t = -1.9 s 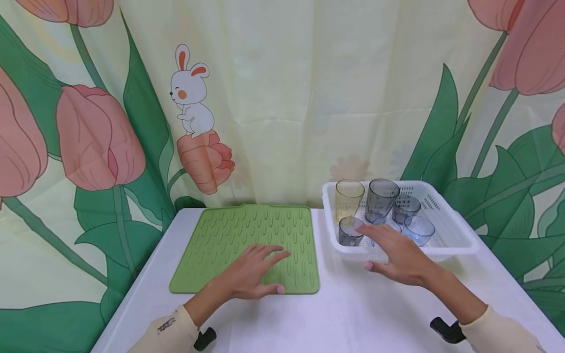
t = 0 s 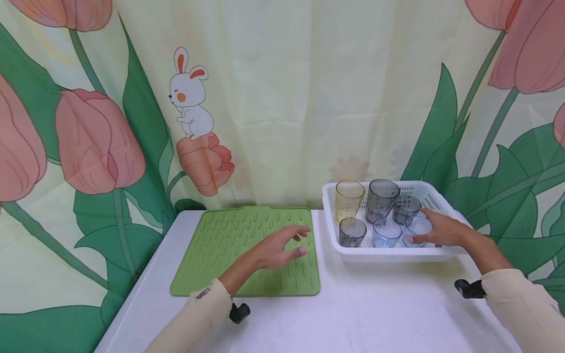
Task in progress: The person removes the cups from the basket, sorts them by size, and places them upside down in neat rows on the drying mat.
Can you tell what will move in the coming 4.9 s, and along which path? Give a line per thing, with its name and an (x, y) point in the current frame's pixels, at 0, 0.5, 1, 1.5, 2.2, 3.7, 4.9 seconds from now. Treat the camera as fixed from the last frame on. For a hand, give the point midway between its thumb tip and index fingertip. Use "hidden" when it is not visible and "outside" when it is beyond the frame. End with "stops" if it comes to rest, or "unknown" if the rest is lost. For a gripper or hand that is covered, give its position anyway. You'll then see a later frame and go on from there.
small clear blue cup: (417, 231) (417, 232) (420, 221) (394, 223) (347, 247) (331, 241) (280, 241)
left hand: (313, 240) (320, 234) (329, 226) (339, 227) (350, 247) (324, 240) (264, 269)
right hand: (420, 227) (424, 233) (423, 222) (398, 221) (353, 246) (348, 245) (290, 235)

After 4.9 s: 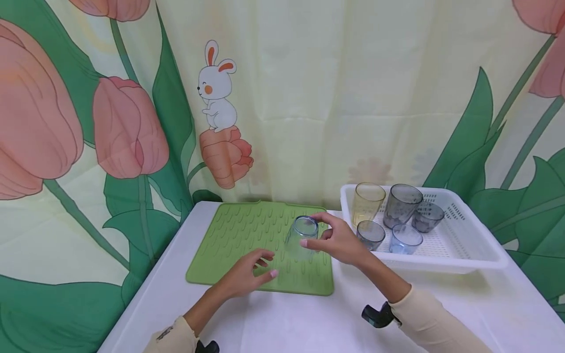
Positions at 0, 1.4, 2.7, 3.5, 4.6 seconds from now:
small clear blue cup: (302, 237) (253, 206) (232, 203) stops
left hand: (278, 264) (208, 272) stops
right hand: (308, 233) (256, 203) (235, 199) (233, 199) (251, 197)

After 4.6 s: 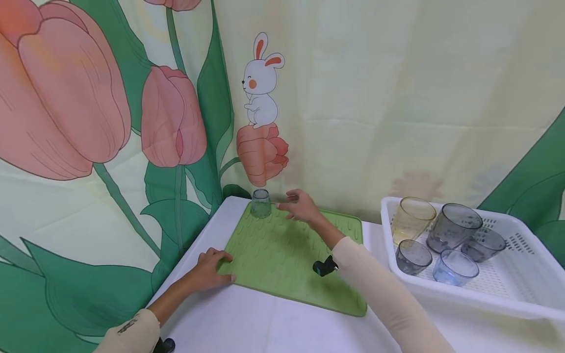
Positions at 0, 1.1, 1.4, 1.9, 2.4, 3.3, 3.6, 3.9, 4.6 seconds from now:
left hand: (236, 272) (235, 272) (234, 272) (235, 271) (241, 265) (284, 251) (306, 242) (324, 240) (350, 243)
right hand: (284, 199) (333, 233) (363, 246) (418, 262) (459, 256) (473, 256) (468, 263) (466, 271) (461, 268)

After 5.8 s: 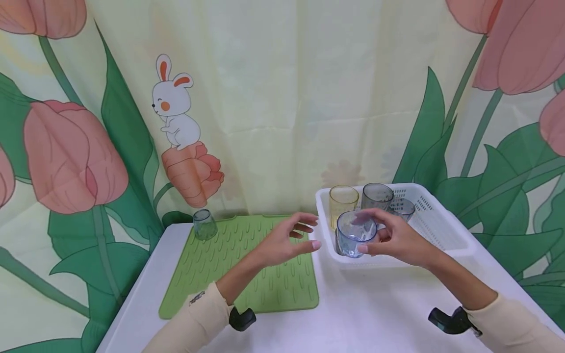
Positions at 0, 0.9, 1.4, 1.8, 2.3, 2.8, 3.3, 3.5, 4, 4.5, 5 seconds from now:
small clear blue cup: (356, 232) (326, 253) (325, 250) (327, 246) (329, 245) (320, 250) (312, 253) (308, 255) (293, 253) (275, 232) (257, 231)
left hand: (322, 233) (329, 248) (326, 243) (318, 244) (314, 246) (314, 254) (307, 257) (304, 259) (290, 262) (260, 267) (223, 280)
right hand: (362, 233) (337, 254) (327, 264) (338, 256) (344, 246) (338, 243) (331, 247) (326, 248) (308, 243) (286, 224) (266, 222)

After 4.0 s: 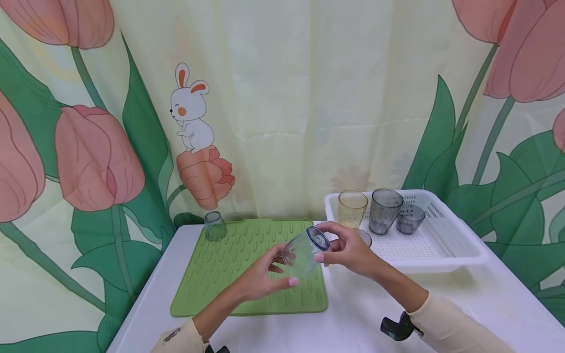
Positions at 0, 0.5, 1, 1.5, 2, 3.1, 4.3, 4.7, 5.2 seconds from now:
small clear blue cup: (305, 251) (289, 232) (272, 231) (259, 227) (253, 228) (243, 225) stops
left hand: (299, 264) (270, 269) (232, 281) (212, 288) (203, 296) stops
right hand: (318, 246) (296, 227) (276, 224) (262, 221) (255, 222) (245, 221) (243, 216) stops

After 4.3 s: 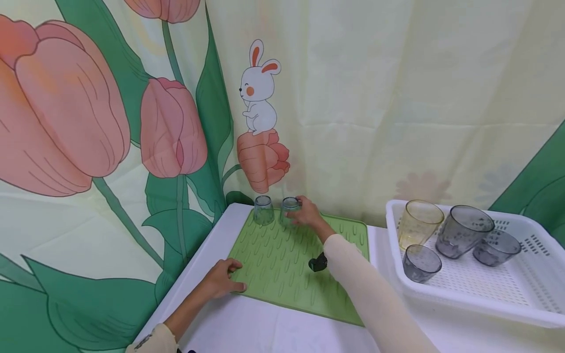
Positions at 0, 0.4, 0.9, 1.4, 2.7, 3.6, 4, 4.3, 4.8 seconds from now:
left hand: (245, 279) (246, 279) (245, 279) (246, 279) (246, 280) (283, 271) (304, 267) (319, 263) (346, 263)
right hand: (293, 206) (294, 206) (294, 206) (301, 203) (338, 229) (400, 258) (422, 262) (434, 257) (432, 260)

